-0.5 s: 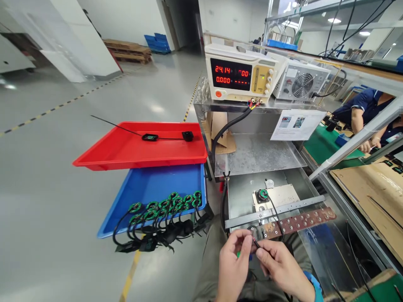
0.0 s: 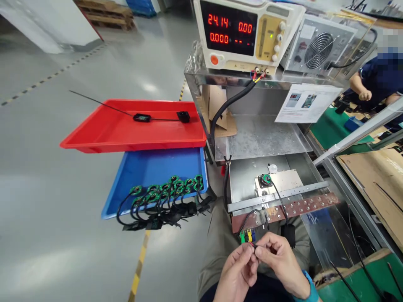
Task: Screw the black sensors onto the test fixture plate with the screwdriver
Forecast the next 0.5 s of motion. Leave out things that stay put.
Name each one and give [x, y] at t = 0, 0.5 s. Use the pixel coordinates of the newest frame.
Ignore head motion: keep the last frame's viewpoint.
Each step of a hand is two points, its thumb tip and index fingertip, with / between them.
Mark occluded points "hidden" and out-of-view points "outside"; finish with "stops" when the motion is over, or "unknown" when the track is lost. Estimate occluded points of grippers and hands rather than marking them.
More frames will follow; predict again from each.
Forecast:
left hand: [250, 247]/[252, 252] [242, 246]/[243, 252]
right hand: [256, 252]/[257, 255] [249, 255]/[249, 260]

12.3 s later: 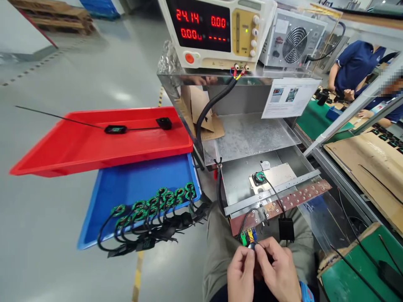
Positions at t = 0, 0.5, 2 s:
left hand: [253, 249]/[252, 260] [245, 243]/[250, 242] unknown
right hand: [255, 249]/[255, 256] [247, 246]/[250, 261] [251, 242]/[249, 242]

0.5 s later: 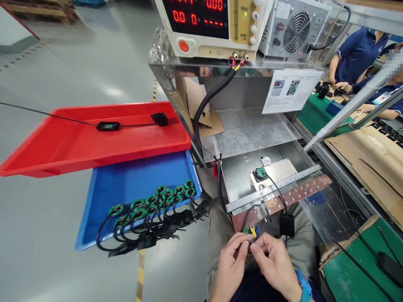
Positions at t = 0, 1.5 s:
right hand: [251, 243]/[255, 258] [254, 239]/[252, 239]

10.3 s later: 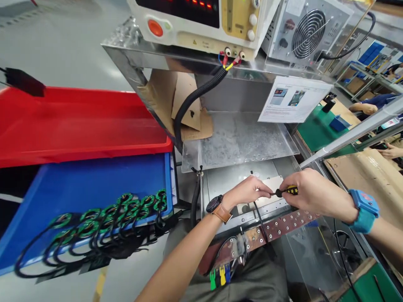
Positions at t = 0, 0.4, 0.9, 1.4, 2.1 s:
black sensor with green ring, cable and inline box: [260, 221] [260, 221] [254, 206] stops
black and yellow screwdriver: [282, 192] [281, 189] [267, 190] [258, 189] [258, 189]
left hand: [271, 195]/[275, 197] [270, 194]/[273, 196] [234, 186]/[237, 187] [229, 188]/[232, 194] [228, 188]/[232, 195]
right hand: [289, 194]/[281, 194] [286, 190]/[278, 193] [282, 191]/[274, 194] [270, 191]/[271, 195] [272, 189]/[271, 193]

